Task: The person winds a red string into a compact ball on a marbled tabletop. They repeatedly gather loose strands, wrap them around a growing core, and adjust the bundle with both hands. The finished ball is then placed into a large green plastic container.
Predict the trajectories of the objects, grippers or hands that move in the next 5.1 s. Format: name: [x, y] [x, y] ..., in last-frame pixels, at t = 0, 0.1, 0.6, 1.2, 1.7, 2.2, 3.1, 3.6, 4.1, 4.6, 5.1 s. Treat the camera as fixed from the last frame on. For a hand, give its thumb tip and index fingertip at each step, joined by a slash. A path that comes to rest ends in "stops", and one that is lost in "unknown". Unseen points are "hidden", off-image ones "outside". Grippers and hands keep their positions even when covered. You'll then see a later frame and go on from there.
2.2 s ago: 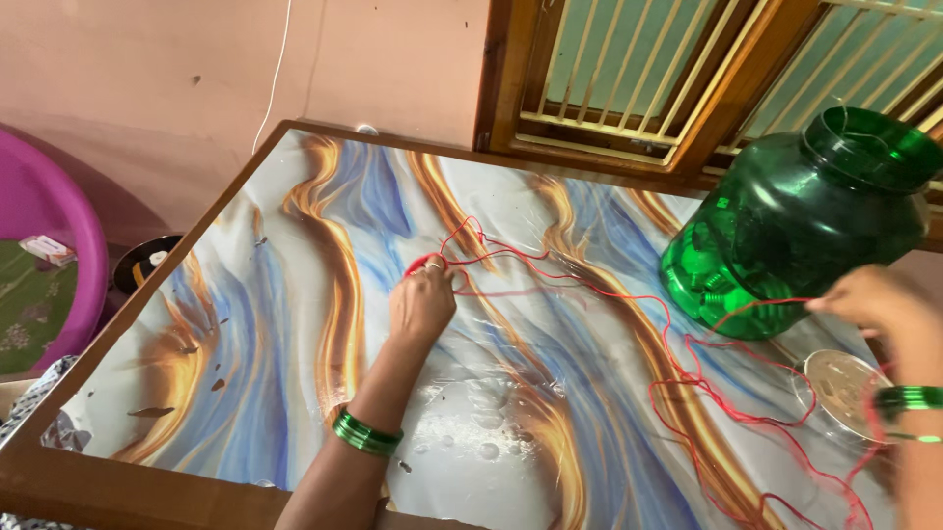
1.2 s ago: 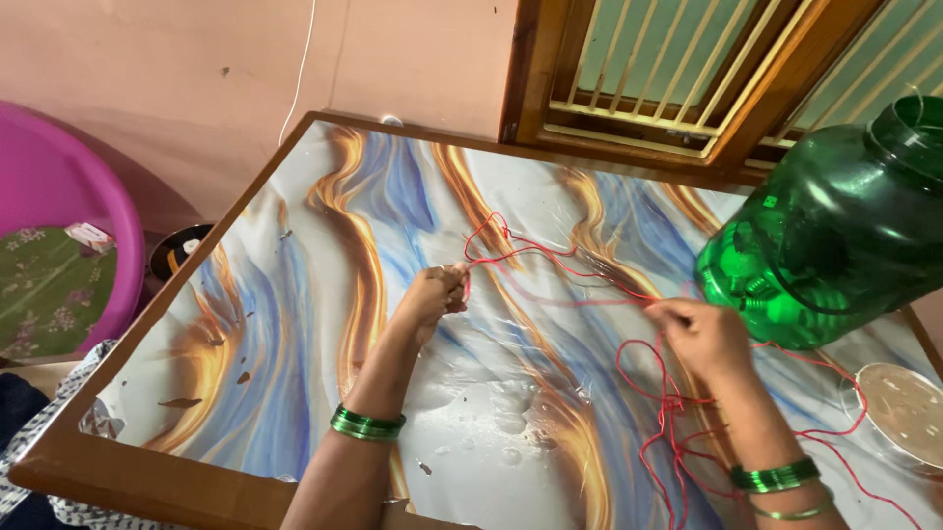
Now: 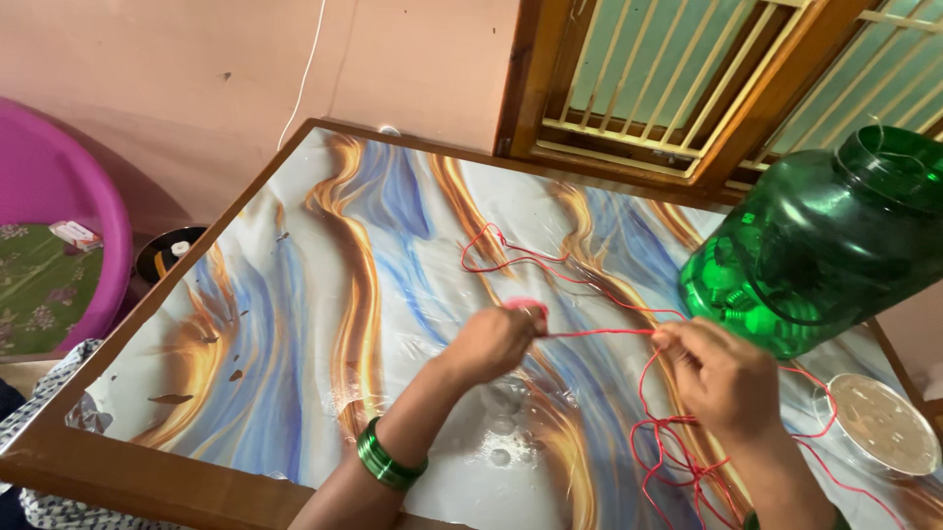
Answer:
red string: [528, 309] [561, 346] [527, 307] [561, 370] [553, 321] [455, 276] [578, 369] [549, 310] [532, 320] [393, 265] [388, 262]
left hand: [538, 325]/[536, 327] [559, 351]/[552, 365] [505, 287]/[528, 302] [561, 372]/[546, 378] [532, 304]/[548, 327] [434, 254]/[454, 258] [563, 354]/[566, 387] [590, 391]/[568, 314] [567, 368]/[532, 350] [402, 259]/[383, 284] [402, 255]/[385, 279]
right hand: [662, 339]/[663, 330] [668, 318]/[677, 313] [539, 388]/[532, 384] [595, 373]/[600, 364] [563, 378]/[550, 368] [553, 411]/[542, 403] [611, 358]/[603, 345] [541, 428]/[542, 407] [656, 426]/[630, 377] [819, 353]/[814, 343] [876, 357]/[875, 357]

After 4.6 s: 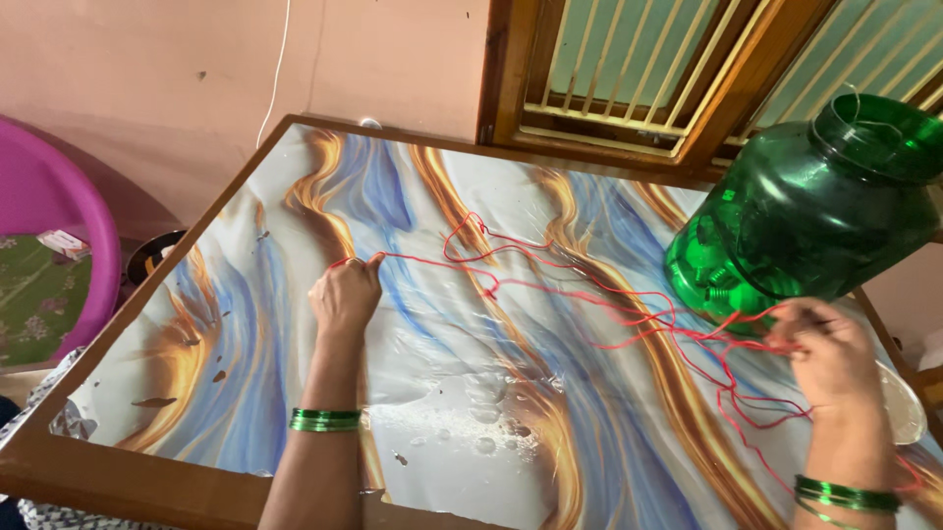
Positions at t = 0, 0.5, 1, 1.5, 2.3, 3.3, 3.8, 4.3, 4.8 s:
red string: [368, 259] [364, 256] [379, 255] [447, 266] [308, 244] [354, 250] [403, 262] [466, 294] [461, 287]
left hand: [377, 253]/[361, 278] [377, 248]/[363, 273] [411, 247]/[396, 272] [484, 273]/[462, 285] [346, 232]/[336, 256] [372, 237]/[366, 264] [427, 256]/[416, 280] [500, 306]/[480, 311] [495, 302]/[475, 307]
right hand: [798, 326]/[794, 316] [858, 326]/[857, 327] [555, 345]/[563, 318] [516, 311]/[526, 282] [812, 338]/[800, 341] [481, 341]/[484, 332] [607, 280]/[618, 270] [724, 266]/[727, 273] [719, 273]/[714, 272]

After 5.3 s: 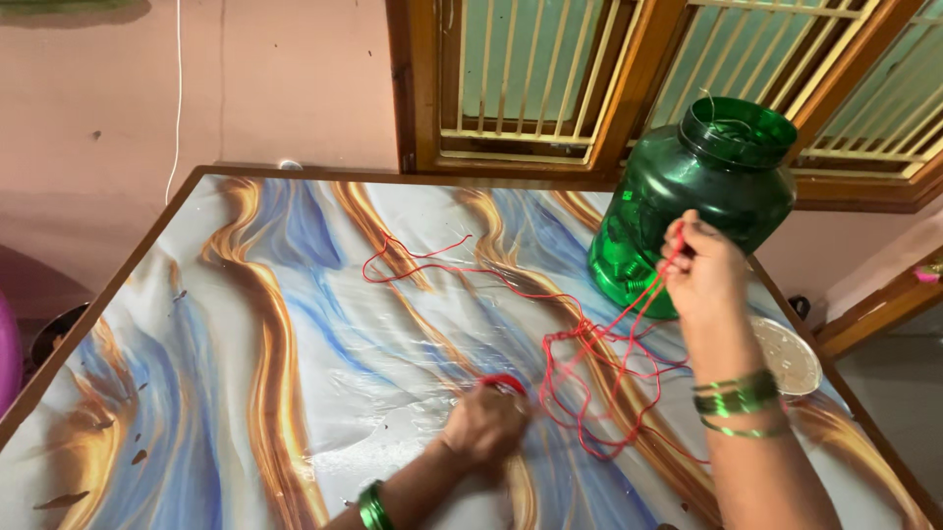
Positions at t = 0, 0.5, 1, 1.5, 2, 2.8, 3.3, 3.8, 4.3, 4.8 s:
red string: [501, 383] [334, 256] [476, 431] [358, 305] [463, 376] [437, 338] [429, 356] [416, 344] [429, 350] [450, 361]
left hand: [520, 424]/[519, 402] [375, 271]/[355, 284] [470, 384]/[472, 442] [332, 324]/[373, 276] [501, 404]/[479, 394] [484, 410]/[456, 344] [455, 385]/[435, 377] [443, 368]/[424, 363] [455, 376]/[441, 369] [477, 389]/[457, 382]
right hand: [687, 216]/[678, 233] [634, 327]/[635, 343] [683, 261]/[684, 269] [532, 408]/[527, 407] [571, 352]/[575, 346] [495, 414]/[478, 396] [568, 356]/[559, 347] [655, 345]/[667, 289] [487, 408]/[477, 381] [518, 391]/[507, 376]

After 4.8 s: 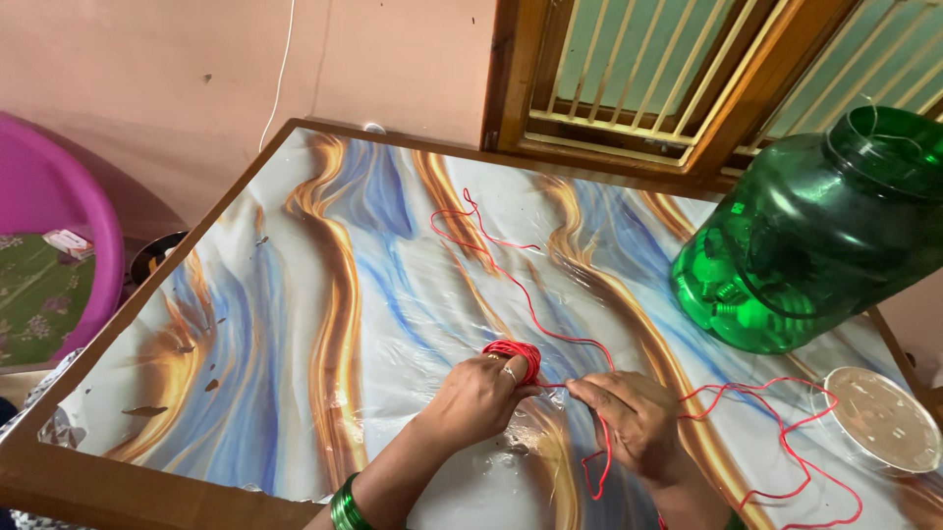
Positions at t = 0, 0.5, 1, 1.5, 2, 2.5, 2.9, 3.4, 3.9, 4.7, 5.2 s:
red string: [514, 355] [524, 368] [501, 352] [456, 317] [491, 336] [506, 352] [513, 358] [536, 384] [500, 355] [530, 379] [533, 380]
left hand: [537, 389]/[517, 377] [537, 401]/[532, 391] [512, 376]/[516, 366] [486, 334]/[474, 337] [510, 364]/[504, 362] [527, 375]/[515, 372] [535, 385]/[521, 382] [537, 419]/[531, 413] [524, 372]/[504, 377] [542, 394]/[535, 402] [541, 410]/[535, 402]
right hand: [582, 401]/[574, 383] [567, 404]/[572, 405] [548, 398]/[555, 372] [709, 368]/[695, 357] [829, 285]/[831, 277] [581, 405]/[570, 373] [588, 408]/[566, 388] [574, 361]/[573, 356] [586, 382]/[593, 374] [588, 388]/[571, 374] [569, 408]/[565, 406]

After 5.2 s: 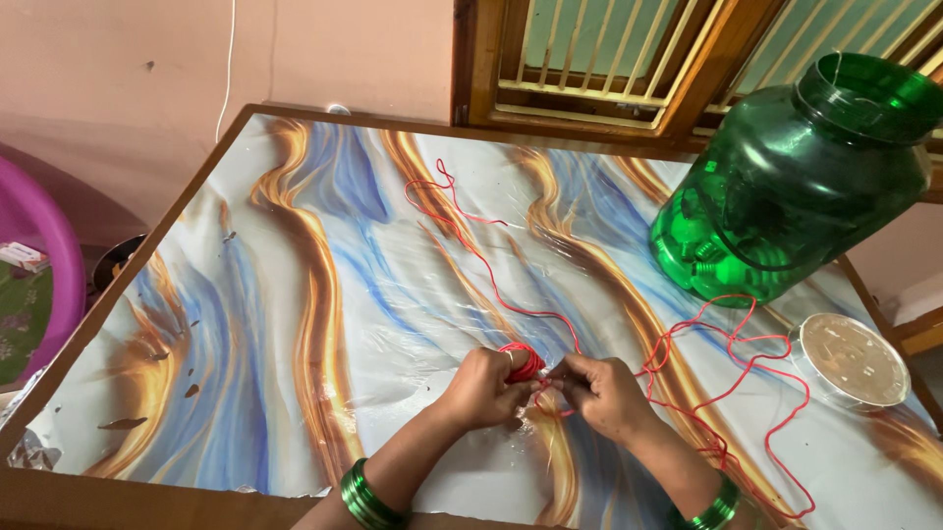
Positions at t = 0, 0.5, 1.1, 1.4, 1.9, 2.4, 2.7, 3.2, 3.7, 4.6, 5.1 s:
red string: [520, 361] [542, 373] [499, 335] [495, 328] [410, 279] [447, 311] [488, 346] [512, 375] [508, 360] [515, 389] [475, 322]
left hand: [531, 390]/[524, 383] [545, 402]/[537, 394] [505, 361]/[508, 355] [512, 348]/[506, 351] [443, 297]/[437, 298] [464, 325]/[453, 333] [494, 351]/[479, 358] [518, 391]/[511, 401] [483, 343]/[508, 375] [527, 397]/[507, 415] [457, 339]/[495, 292]
right hand: [558, 385]/[554, 384] [572, 432]/[568, 445] [611, 399]/[608, 395] [660, 367]/[663, 354] [765, 301]/[754, 292] [773, 368]/[772, 315] [616, 351]/[607, 307] [558, 380]/[542, 369] [546, 364]/[536, 355] [567, 359]/[559, 342] [526, 406]/[519, 390]

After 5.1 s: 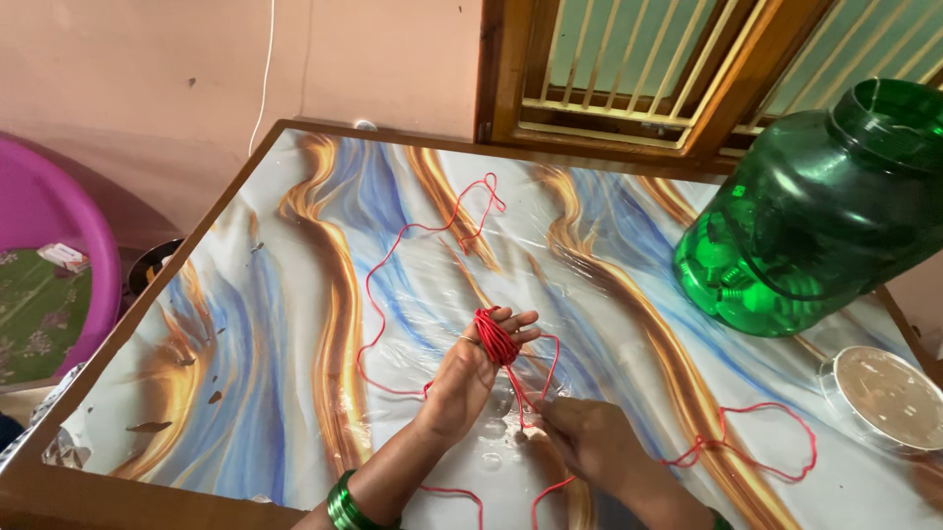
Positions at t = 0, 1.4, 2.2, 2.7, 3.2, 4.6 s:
red string: [495, 339] [301, 292] [478, 352] [523, 389] [524, 383] [507, 347]
left hand: [478, 357]/[516, 309] [340, 294]/[318, 300] [511, 368]/[486, 372] [536, 405]/[533, 412] [538, 409]/[529, 403] [509, 374]/[512, 371]
right hand: [543, 426]/[536, 409] [854, 361]/[885, 335] [580, 393]/[575, 368] [601, 368]/[597, 358] [555, 410]/[555, 402] [617, 365]/[611, 385]

